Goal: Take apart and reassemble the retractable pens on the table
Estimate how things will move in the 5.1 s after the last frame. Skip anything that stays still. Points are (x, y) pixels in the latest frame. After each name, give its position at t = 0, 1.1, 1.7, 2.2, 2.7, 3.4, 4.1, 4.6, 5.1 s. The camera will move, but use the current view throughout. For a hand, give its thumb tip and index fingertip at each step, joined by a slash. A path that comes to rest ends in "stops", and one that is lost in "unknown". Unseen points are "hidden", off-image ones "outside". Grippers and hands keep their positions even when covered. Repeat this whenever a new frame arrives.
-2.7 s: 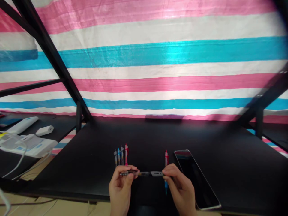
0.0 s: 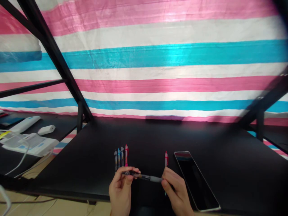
gray-grip retractable pen: (144, 177) (129, 166) (129, 160) (130, 162) (130, 162) (128, 162) (131, 155) stops
pink pen with blue grip: (166, 167) (166, 167) (166, 167) (166, 167) (166, 167) (166, 167) (159, 175) (149, 165) (146, 168)
left hand: (133, 173)/(131, 169) (133, 145)/(129, 140) (135, 139)/(131, 135) (136, 141)/(132, 136) (137, 140)/(132, 138) (132, 147)/(132, 144) (164, 179)/(164, 180) (146, 167)/(150, 157) (144, 166)/(143, 163)
right hand: (163, 178)/(166, 194) (165, 172)/(162, 169) (165, 173)/(162, 171) (165, 172)/(161, 171) (164, 171)/(161, 172) (165, 172)/(161, 174) (178, 172)/(171, 177) (163, 169)/(162, 183) (162, 170)/(159, 180)

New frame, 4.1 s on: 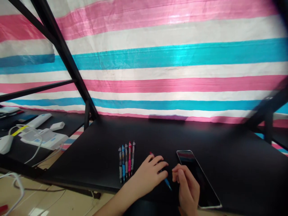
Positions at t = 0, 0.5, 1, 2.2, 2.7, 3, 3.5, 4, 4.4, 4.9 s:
pink pen with blue grip: (161, 172) (151, 161) (148, 164) (149, 162) (149, 163) (149, 163) stops
left hand: (165, 176)/(166, 176) (148, 163)/(152, 154) (147, 162)/(145, 159) (144, 160)/(143, 157) (144, 160)/(142, 157) (144, 160)/(142, 157) (141, 160)/(139, 157) (138, 161)/(137, 159) (142, 162)/(141, 161) (149, 164)/(147, 162)
right hand: (180, 169)/(172, 174) (165, 166)/(164, 179) (164, 167)/(161, 176) (166, 165)/(164, 179) (165, 166)/(163, 175) (165, 165)/(164, 177) (166, 168)/(165, 171) (175, 167)/(174, 169) (175, 167)/(175, 169) (167, 167)/(166, 176)

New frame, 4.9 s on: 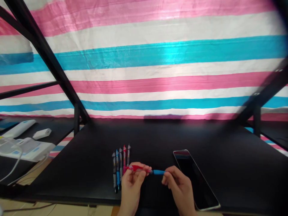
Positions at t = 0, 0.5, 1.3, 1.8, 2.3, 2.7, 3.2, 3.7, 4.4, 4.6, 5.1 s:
pink pen with blue grip: (146, 170) (146, 169) (145, 169) (144, 169) (145, 170) (144, 165) (143, 171) (142, 170) (146, 172) (145, 169) (138, 153)
left hand: (145, 170)/(143, 167) (142, 167)/(140, 164) (140, 166)/(139, 164) (140, 167)/(138, 162) (140, 165)/(137, 154) (140, 156)/(130, 144) (142, 158)/(137, 147) (143, 156)/(139, 146) (149, 159)/(143, 150) (147, 157)/(142, 146) (140, 143)/(137, 132)
right hand: (164, 171)/(164, 180) (163, 172)/(160, 172) (162, 172)/(161, 168) (160, 173)/(162, 187) (161, 174)/(166, 194) (163, 171)/(160, 190) (166, 170)/(161, 187) (164, 170)/(161, 187) (163, 170)/(162, 188) (163, 170)/(161, 188) (162, 170)/(162, 185)

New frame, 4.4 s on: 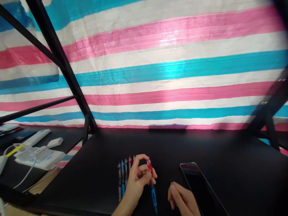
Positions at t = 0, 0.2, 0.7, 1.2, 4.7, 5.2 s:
pink pen with blue grip: (152, 184) (150, 181) (144, 163) (139, 171) (160, 175) (160, 175)
left hand: (154, 171)/(149, 160) (152, 168)/(148, 156) (146, 154)/(143, 142) (138, 164)/(139, 155) unknown

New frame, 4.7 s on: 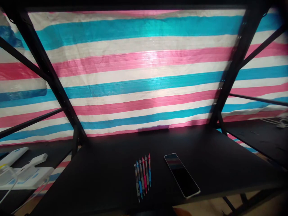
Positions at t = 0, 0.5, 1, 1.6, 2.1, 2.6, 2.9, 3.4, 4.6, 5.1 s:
gray-grip retractable pen: (147, 172) (147, 172) (147, 172) (149, 177) (151, 178) (151, 177) stops
pink pen with blue grip: (150, 170) (150, 170) (150, 170) (153, 176) (155, 178) (154, 177) stops
gray-grip retractable pen: (137, 182) (137, 182) (137, 182) (139, 183) (141, 182) (141, 181) (141, 181) (141, 181) (136, 182) (147, 180)

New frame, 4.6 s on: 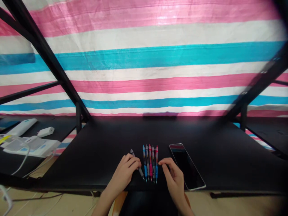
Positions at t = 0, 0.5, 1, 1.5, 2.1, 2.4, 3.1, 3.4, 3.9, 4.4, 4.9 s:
gray-grip retractable pen: (137, 164) (149, 164) (146, 157) (144, 161) (142, 160) (143, 161) (142, 161) (144, 162) (144, 159) (144, 159) (142, 162)
left hand: (135, 165)/(142, 168) (143, 164)/(155, 164) (138, 158)/(130, 142) (139, 158)/(136, 155) (138, 159)/(135, 157) (138, 159)/(136, 159) (138, 160)/(136, 160) (141, 163)/(138, 162) (133, 159)/(131, 159) (131, 159)/(130, 160) (136, 160)/(134, 162)
right hand: (164, 163)/(160, 166) (159, 167)/(157, 176) (162, 158)/(161, 170) (156, 161)/(153, 162) (158, 158)/(157, 164) (157, 159)/(158, 166) (160, 157)/(159, 166) (160, 157)/(159, 163) (166, 158)/(164, 159) (169, 158)/(168, 160) (162, 163)/(160, 164)

